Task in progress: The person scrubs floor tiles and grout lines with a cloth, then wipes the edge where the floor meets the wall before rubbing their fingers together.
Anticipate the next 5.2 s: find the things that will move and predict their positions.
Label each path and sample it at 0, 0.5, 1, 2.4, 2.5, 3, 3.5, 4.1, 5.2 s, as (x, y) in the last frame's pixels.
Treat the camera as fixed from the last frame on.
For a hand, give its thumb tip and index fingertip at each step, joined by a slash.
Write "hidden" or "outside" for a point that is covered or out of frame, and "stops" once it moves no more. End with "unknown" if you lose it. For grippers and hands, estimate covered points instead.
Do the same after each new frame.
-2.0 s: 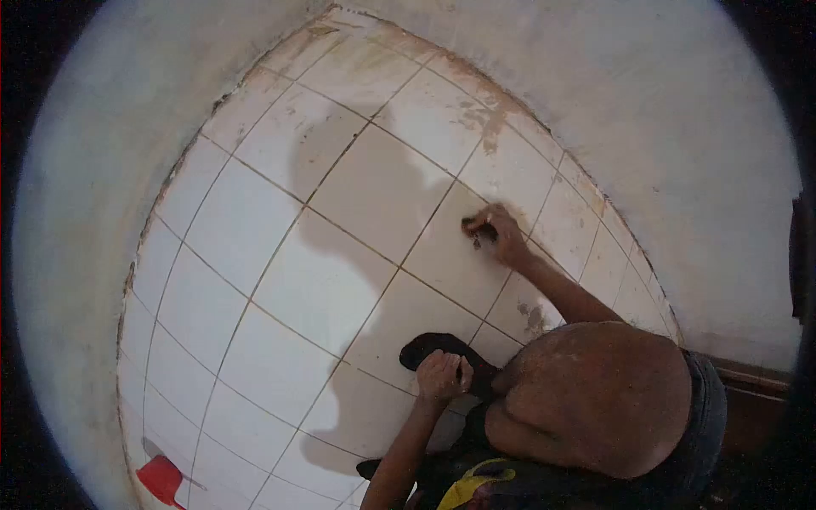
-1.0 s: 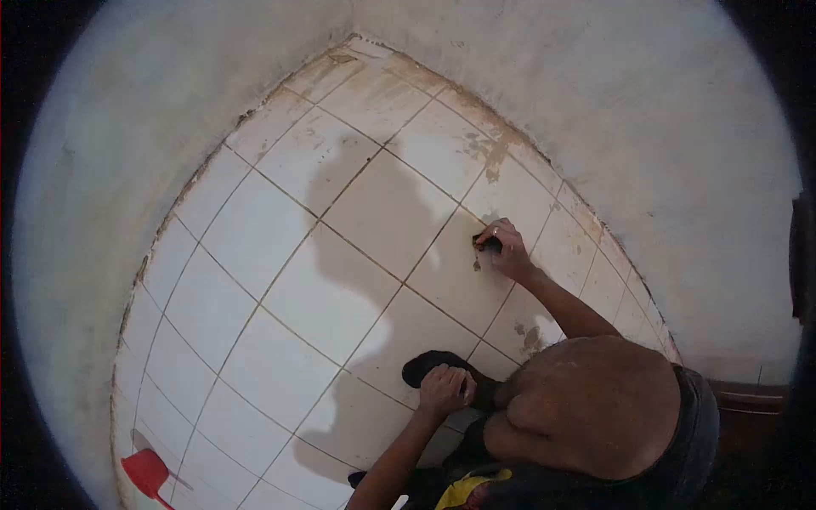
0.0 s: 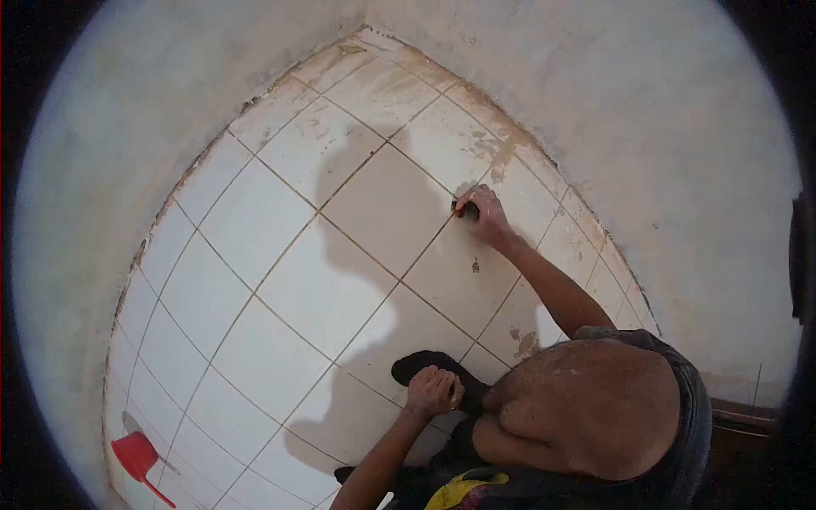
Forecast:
dark cloth with red markings: (467, 209) (484, 251) (487, 308) (373, 256) (345, 211) (380, 376) (421, 428) (378, 383) (418, 417)
left hand: (456, 379)/(450, 380) (459, 380)/(453, 381) (460, 380)/(456, 379) (203, 383)/(190, 367) (175, 399)/(158, 394) (188, 322)/(187, 316) (211, 304)/(210, 295) (196, 317)/(196, 304) (220, 284)/(214, 272)
right hand: (466, 217)/(462, 208) (489, 254)/(485, 251) (492, 310)/(487, 309) (374, 261)/(367, 258) (348, 216)/(342, 218) (389, 379)/(370, 380) (422, 439)/(415, 433) (381, 381)/(371, 380) (419, 415)/(415, 411)

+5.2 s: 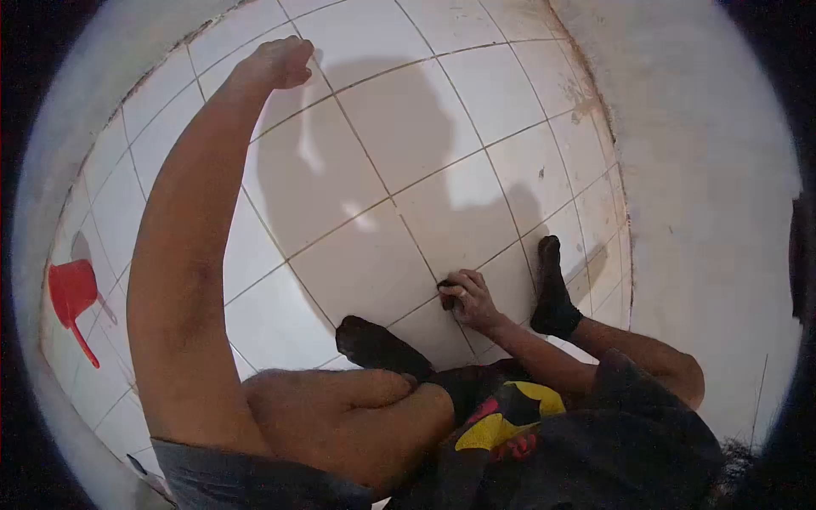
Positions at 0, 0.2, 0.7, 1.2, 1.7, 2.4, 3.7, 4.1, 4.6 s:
dark cloth with red markings: (449, 295) (459, 207) (466, 227) (468, 242) (468, 263) (468, 256) (402, 156) (400, 214) (404, 206)
left hand: (301, 69)/(298, 57) (288, 78)/(294, 69) (267, 83)/(272, 73) (276, 77)/(283, 67) (305, 89)/(312, 79) (328, 79)/(337, 65) (303, 88)/(310, 81) (274, 84)/(282, 77) (271, 90)/(277, 83)
right hand: (452, 292)/(448, 287) (459, 206)/(458, 193) (472, 227)/(470, 219) (476, 239)/(472, 232) (475, 257)/(473, 252) (475, 259)/(469, 248) (409, 154)/(404, 142) (406, 215)/(400, 202) (397, 207)/(389, 198)

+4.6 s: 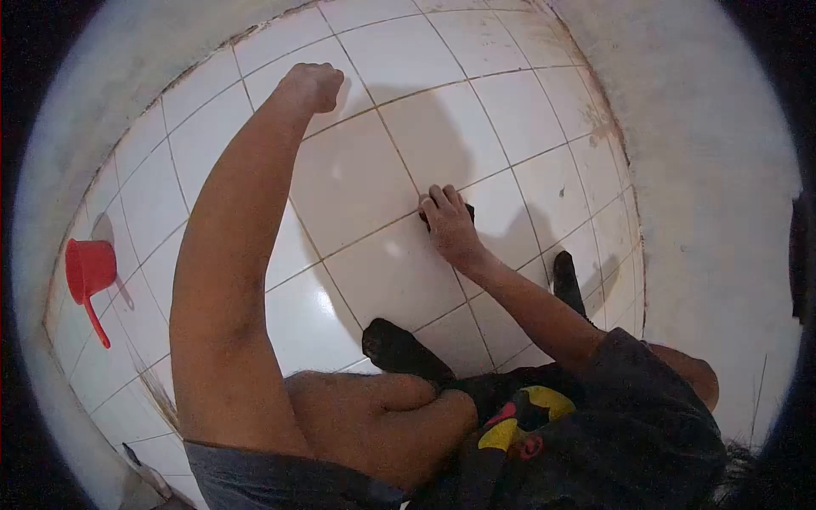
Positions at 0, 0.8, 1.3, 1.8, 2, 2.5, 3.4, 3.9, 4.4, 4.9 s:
dark cloth with red markings: (439, 214) (444, 241) (449, 241) (436, 234) (439, 243) (430, 232) (435, 239) (448, 270) (427, 278) (395, 289)
left hand: (321, 96)/(326, 91) (341, 96)/(346, 90) (336, 97)/(341, 90) (328, 92)/(334, 85) (334, 90)/(342, 85) (336, 88)/(344, 81) (321, 93)/(326, 86) (330, 102)/(334, 95) stops
right hand: (432, 215)/(425, 207) (443, 246)/(444, 228) (447, 228)/(444, 217) (438, 217)/(435, 209) (438, 226)/(435, 215) (432, 219)/(431, 208) (432, 224)/(431, 216) (452, 256)/(447, 246) (429, 265)/(422, 254) (396, 282)/(390, 267)

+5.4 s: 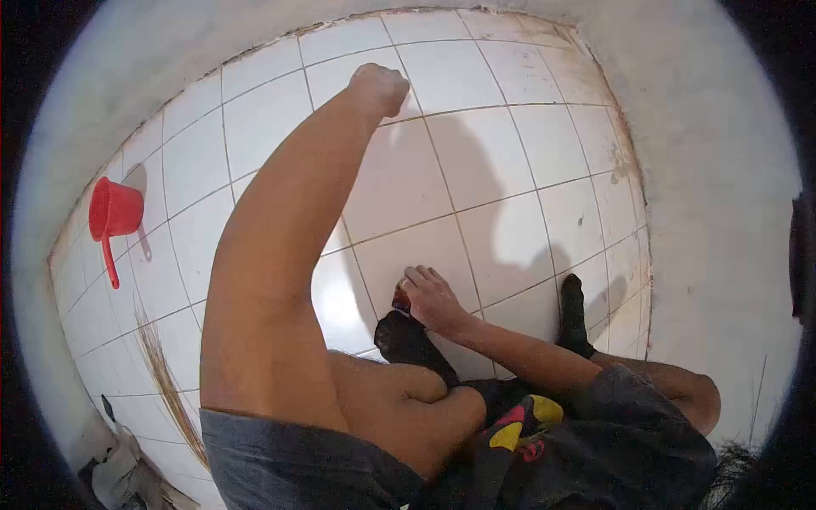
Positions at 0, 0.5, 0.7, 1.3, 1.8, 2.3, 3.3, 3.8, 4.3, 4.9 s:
dark cloth with red markings: (402, 301) (376, 281) (375, 240) (436, 186) (407, 255) (569, 108) (458, 130) (427, 174) (406, 280) (530, 112)
left hand: (382, 102)/(387, 97) (362, 97)/(368, 92) (371, 92)/(374, 88) (365, 102)/(368, 98) (369, 95)/(370, 86) (372, 101)/(373, 94) (222, 227)/(210, 221) (248, 186)/(236, 184) (247, 181)/(236, 179) (288, 175)/(279, 170)
right hand: (410, 299)/(404, 283) (378, 269)/(375, 252) (381, 222)/(381, 204) (445, 166)/(446, 164) (408, 246)/(405, 237) (560, 91)/(565, 85) (452, 164)/(442, 140) (438, 213)/(421, 199) (426, 314)/(405, 308) (511, 130)/(515, 110)

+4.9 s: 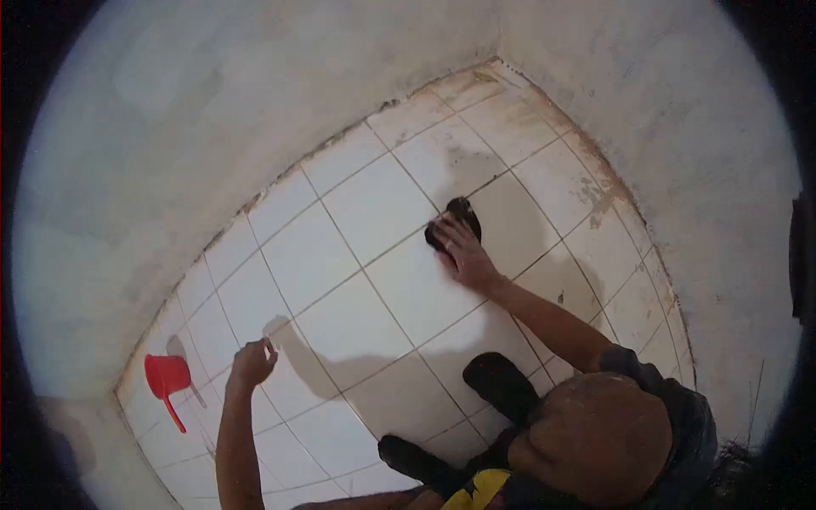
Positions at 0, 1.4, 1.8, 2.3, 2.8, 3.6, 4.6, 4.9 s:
dark cloth with red markings: (455, 223) (479, 226) (482, 232) (447, 156) (472, 189) (466, 212) (448, 155) (459, 163)
left hand: (274, 354)/(267, 350) (234, 301)/(233, 303) (260, 323)/(257, 327) (269, 366)/(263, 375) (282, 354)/(278, 360) (288, 370)/(283, 376) (292, 384)/(287, 384) (289, 390)/(284, 390)
right hand: (441, 253)/(437, 230) (469, 252)/(458, 233) (469, 265)/(456, 245) (423, 179)/(410, 166) (458, 221)/(437, 204) (456, 246)/(437, 227) (403, 159)/(387, 143) (420, 180)/(407, 164)

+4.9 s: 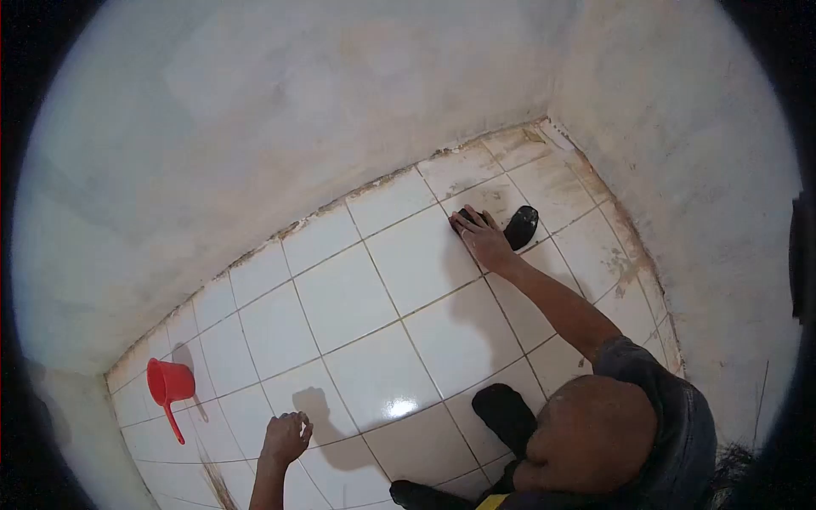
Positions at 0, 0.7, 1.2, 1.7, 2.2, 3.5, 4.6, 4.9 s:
dark cloth with red markings: (507, 227) (525, 260) (520, 206) (523, 217) (528, 226) (532, 232) (526, 238) (518, 219)
left hand: (311, 427)/(304, 426) (319, 438)/(314, 435) (321, 435)/(314, 432) (322, 429)/(315, 425) (323, 437)/(316, 433) (319, 437)/(316, 433) (322, 438)/(317, 434) (329, 439)/(323, 436)
right hand: (468, 238)/(457, 220) (518, 293)/(500, 272) (504, 232)/(486, 216) (504, 234)/(489, 216) (513, 248)/(498, 230) (513, 250)/(513, 249) (501, 253)/(499, 251) (487, 206)/(487, 208)

